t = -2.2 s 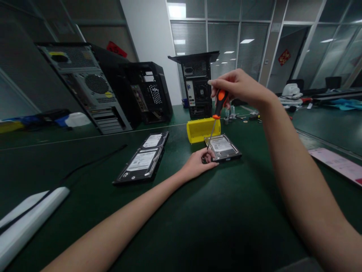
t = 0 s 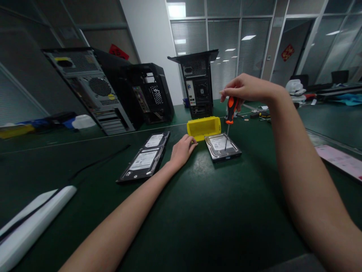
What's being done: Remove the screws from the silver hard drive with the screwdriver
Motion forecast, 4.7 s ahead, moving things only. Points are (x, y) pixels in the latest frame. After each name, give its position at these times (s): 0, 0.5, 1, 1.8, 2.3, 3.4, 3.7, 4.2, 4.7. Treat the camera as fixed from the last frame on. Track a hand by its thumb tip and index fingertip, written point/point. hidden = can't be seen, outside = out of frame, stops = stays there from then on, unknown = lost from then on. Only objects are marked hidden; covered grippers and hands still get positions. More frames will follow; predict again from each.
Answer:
orange and black screwdriver: (230, 121) (220, 122) (218, 124) (219, 126) (220, 127) (219, 127) (219, 127) (211, 123) (211, 123)
left hand: (196, 145)/(196, 145) (204, 139)/(204, 141) (207, 144)/(207, 143) (209, 145)/(209, 143) (209, 146)/(209, 142) (208, 145)/(209, 143) (208, 143)/(206, 146) (209, 144)/(207, 151) (209, 145)/(207, 152)
right hand: (221, 95)/(223, 102) (212, 100)/(217, 106) (209, 103)/(213, 110) (210, 106)/(215, 111) (210, 107)/(214, 113) (212, 107)/(214, 111) (212, 107)/(215, 112) (203, 104)/(208, 108) (203, 105)/(207, 108)

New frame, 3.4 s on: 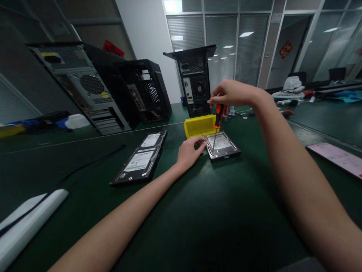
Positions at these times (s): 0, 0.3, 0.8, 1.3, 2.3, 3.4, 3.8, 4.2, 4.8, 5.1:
orange and black screwdriver: (217, 125) (217, 125) (209, 121) (209, 122) (207, 122) (205, 123) stops
left hand: (206, 144)/(207, 142) (206, 142)/(205, 145) (207, 144)/(205, 150) stops
right hand: (209, 105)/(212, 109) (210, 105)/(213, 109) (200, 101)/(206, 106) (200, 102)/(204, 106) (199, 104)/(203, 108) (200, 111)/(198, 112) (194, 116)/(195, 112) stops

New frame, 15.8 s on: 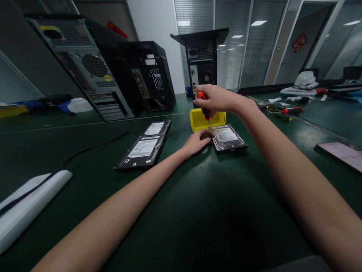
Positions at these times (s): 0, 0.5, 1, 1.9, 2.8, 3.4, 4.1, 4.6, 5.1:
right hand: (196, 104)/(198, 104) (196, 105)/(198, 104) (189, 109)/(193, 108) (195, 106)/(201, 105) (195, 102)/(198, 103) (193, 104)/(197, 104) stops

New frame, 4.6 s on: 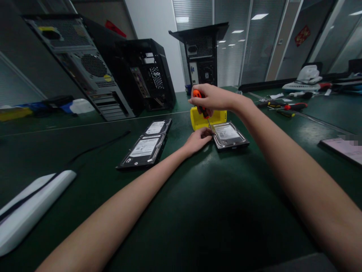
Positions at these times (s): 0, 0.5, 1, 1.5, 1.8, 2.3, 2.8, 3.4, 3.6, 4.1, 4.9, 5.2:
right hand: (190, 103)/(195, 103) (191, 102)/(194, 101) (192, 101)/(195, 100) (195, 99)/(194, 98) (195, 99)/(194, 99) (190, 101)/(191, 100) (182, 108)/(187, 107) (194, 97)/(197, 99) (194, 97)/(197, 98) (193, 98)/(198, 100) (193, 97)/(193, 97) (191, 99)/(192, 99)

